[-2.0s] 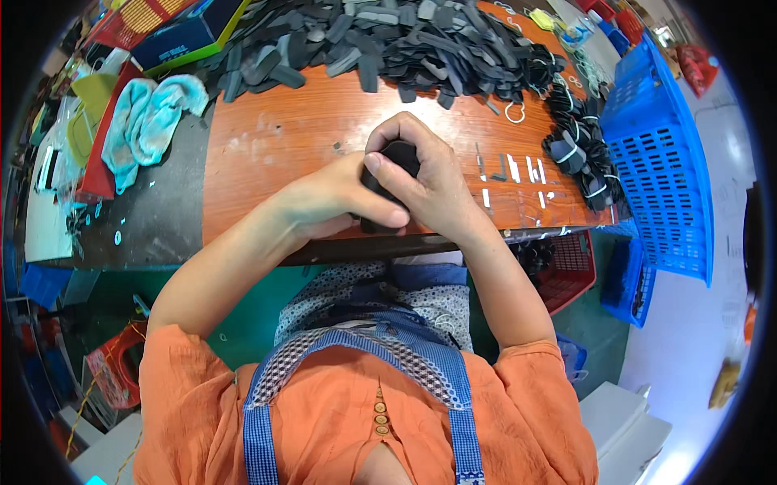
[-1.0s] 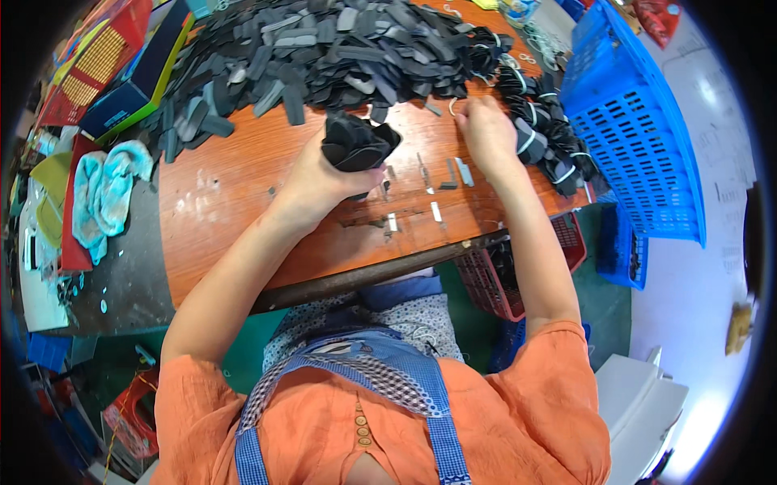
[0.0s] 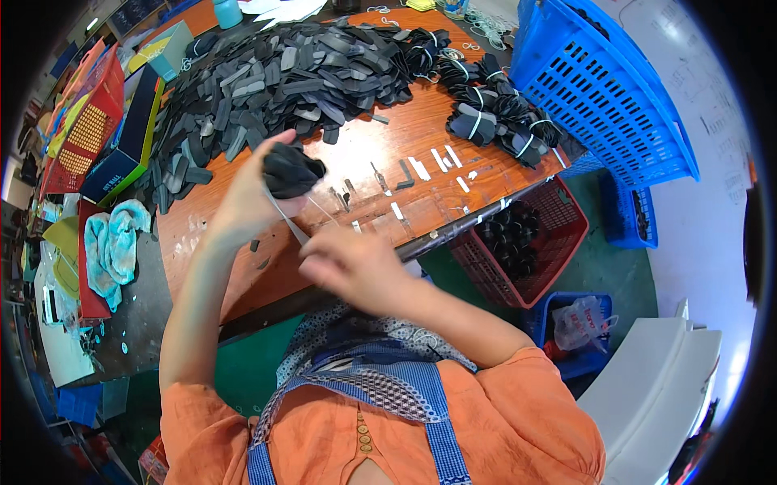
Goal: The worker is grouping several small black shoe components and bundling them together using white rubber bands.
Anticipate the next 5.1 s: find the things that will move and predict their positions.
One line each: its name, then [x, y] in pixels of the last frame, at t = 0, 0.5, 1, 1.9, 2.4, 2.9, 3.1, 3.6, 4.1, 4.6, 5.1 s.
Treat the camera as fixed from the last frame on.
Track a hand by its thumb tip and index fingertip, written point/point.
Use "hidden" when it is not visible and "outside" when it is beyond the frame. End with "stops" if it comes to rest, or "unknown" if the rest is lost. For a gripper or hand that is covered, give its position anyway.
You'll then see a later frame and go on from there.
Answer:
bundle of black shoe pieces: [290, 171] [348, 195] [386, 187] [369, 161] [383, 163] [378, 166] [374, 172] [435, 91] [425, 94] stops
white rubber band: [301, 221] [340, 199] [364, 190] [380, 154] [393, 170] hidden hidden hidden hidden hidden hidden
left hand: [304, 200]/[294, 128] [356, 232]/[358, 191] [386, 224]/[370, 176] [359, 149]/[358, 137] [392, 160]/[379, 131] [393, 168]/[380, 143] [354, 161]/[360, 127] [291, 178]/[294, 170] [286, 229]/[281, 223] [293, 242]/[286, 234] [294, 243]/[289, 234]
right hand: [312, 259]/[316, 256] [365, 231]/[365, 216] [374, 203]/[382, 167] [392, 163]/[402, 155] [398, 161]/[405, 160] [384, 192]/[365, 128] [386, 193]/[365, 137] [441, 95]/[438, 61] [312, 186]/[309, 173] [314, 178]/[310, 164] [330, 177]/[318, 158]

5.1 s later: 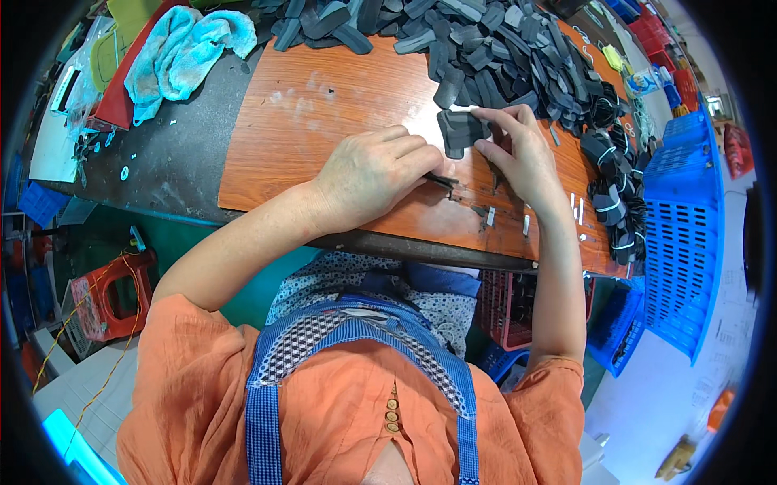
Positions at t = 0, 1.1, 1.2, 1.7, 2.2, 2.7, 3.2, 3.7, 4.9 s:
bundle of black shoe pieces: [439, 181] [438, 168] [437, 168] [442, 156] [435, 143] [387, 94] [374, 78] [352, 54] [369, 69]
left hand: [418, 182]/[425, 171] [411, 159]/[420, 144] [411, 159]/[420, 145] [419, 146]/[422, 132] [415, 158]/[425, 138] [408, 98]/[403, 89] [401, 84]/[397, 75] [380, 58]/[367, 53] [399, 73]/[394, 74]
right hand: [484, 145]/[484, 119] [492, 115]/[508, 104] [493, 115]/[510, 104] [482, 131]/[492, 124] [477, 124]/[500, 117] [417, 130]/[425, 114] [439, 97]/[450, 90] [444, 54]/[457, 46] [450, 83]/[458, 84]

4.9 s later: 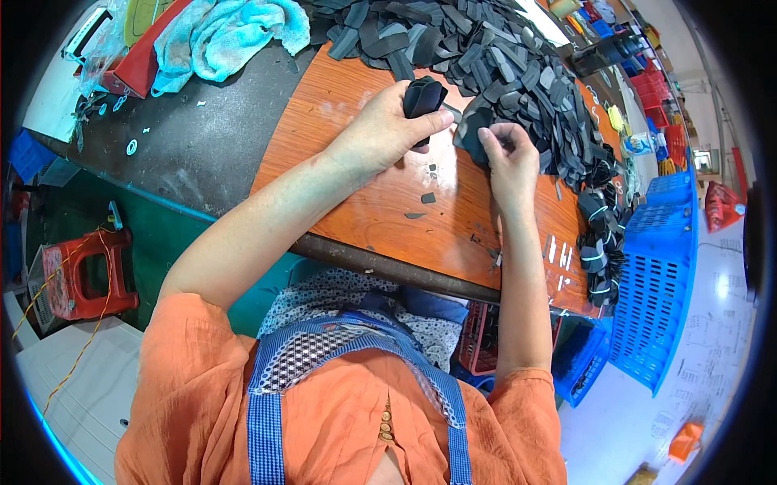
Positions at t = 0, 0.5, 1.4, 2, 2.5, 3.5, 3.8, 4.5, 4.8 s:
bundle of black shoe pieces: [422, 104] [429, 88] [435, 115] [442, 138] [457, 197] [460, 180] [461, 181] [461, 206] [463, 208]
left hand: [453, 117]/[442, 114] [444, 106]/[431, 82] [430, 131]/[441, 105] [428, 149]/[431, 128] [445, 178]/[459, 169] [436, 183]/[458, 161] [445, 176]/[457, 159] [446, 192]/[462, 180] [459, 186]/[471, 182]
right hand: [482, 130]/[487, 131] [466, 138]/[482, 134] [456, 147]/[464, 139] [463, 177]/[477, 168] [462, 178]/[467, 174] [525, 152]/[526, 145] [530, 168]/[533, 163] [480, 173]/[493, 160] [478, 177]/[493, 172]

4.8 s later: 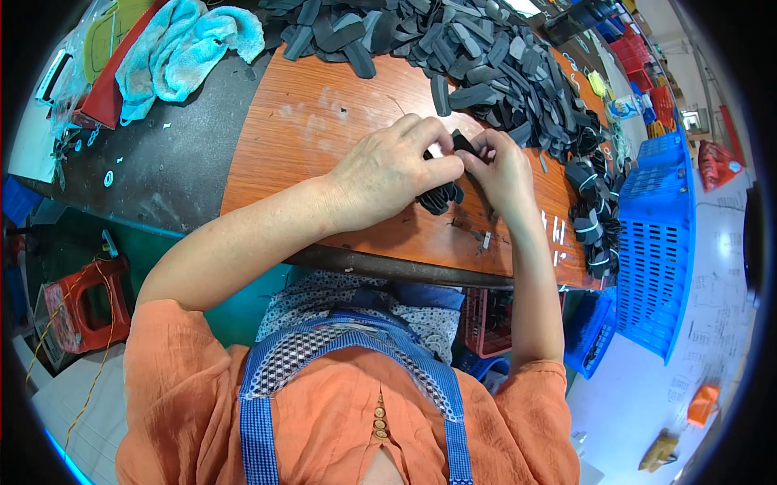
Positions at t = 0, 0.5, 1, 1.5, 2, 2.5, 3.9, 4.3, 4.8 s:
bundle of black shoe pieces: [439, 194] [440, 172] [432, 147] [424, 146] [432, 158] [370, 60] [422, 172] [425, 165] [427, 172]
left hand: [432, 172]/[444, 166] [416, 168]/[432, 151] [407, 163]/[414, 128] [398, 156]/[417, 121] [420, 169]/[427, 134] [400, 85]/[391, 43] [416, 158]/[425, 135] [403, 169]/[422, 140] [405, 160]/[415, 141]
right hand: [456, 159]/[472, 152] [489, 108]/[488, 91] [444, 109]/[458, 100] [488, 88]/[486, 65] [447, 150]/[449, 137] [434, 127]/[436, 105] [422, 168]/[425, 150] [438, 147]/[456, 135] [433, 167]/[427, 148]

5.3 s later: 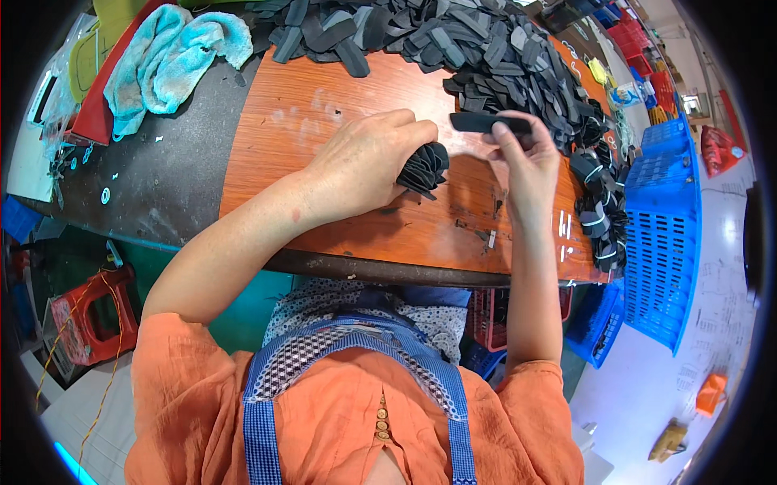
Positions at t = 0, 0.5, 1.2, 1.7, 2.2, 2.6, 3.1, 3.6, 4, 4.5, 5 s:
bundle of black shoe pieces: [422, 169] [429, 178] [405, 128] [419, 140] [426, 159] [422, 168] [431, 179] [429, 176] [436, 186] [427, 191] [436, 213]
left hand: [403, 179]/[416, 153] [410, 187]/[424, 155] [396, 148]/[400, 113] [403, 160]/[416, 126] [414, 176]/[424, 144] [411, 162]/[428, 137] [424, 177]/[433, 151] [421, 179]/[432, 152] [426, 188]/[443, 158] [418, 197]/[434, 172] [442, 202]/[454, 190]
right hand: [497, 122]/[496, 114] [444, 156]/[435, 146] [468, 156]/[471, 154] [502, 90]/[503, 82] [462, 131]/[473, 119] [442, 151]/[445, 136] [474, 133]/[470, 129] [452, 153]/[440, 151] [534, 120]/[538, 114] [527, 148]/[531, 135] [452, 200]/[459, 189]

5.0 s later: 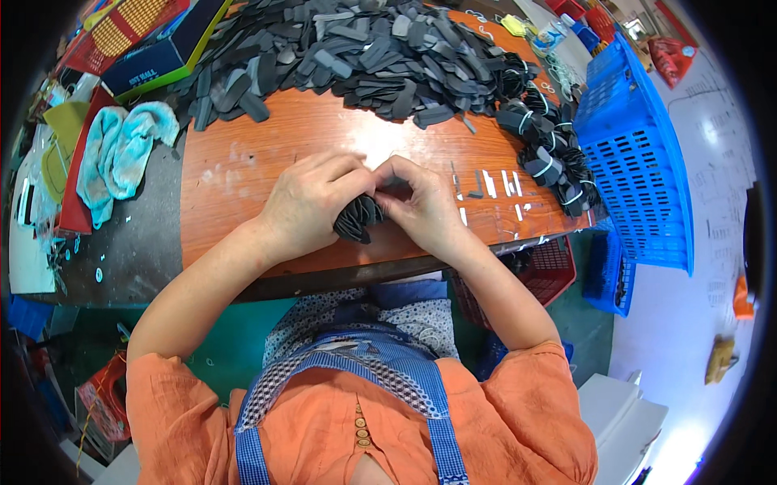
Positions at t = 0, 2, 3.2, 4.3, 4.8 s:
bundle of black shoe pieces: [358, 216] [386, 154] [504, 114] [607, 290] [606, 301]
white rubber band: hidden [447, 155] hidden [607, 288] [607, 301]
left hand: [360, 204]/[361, 189] [409, 191]/[405, 159] [509, 141]/[511, 93] [610, 302]/[602, 298] [611, 311]/[600, 303]
right hand: [374, 198]/[375, 186] [464, 141]/[456, 149] [500, 180]/[512, 154] [626, 372]/[631, 363] [637, 435]/[651, 431]

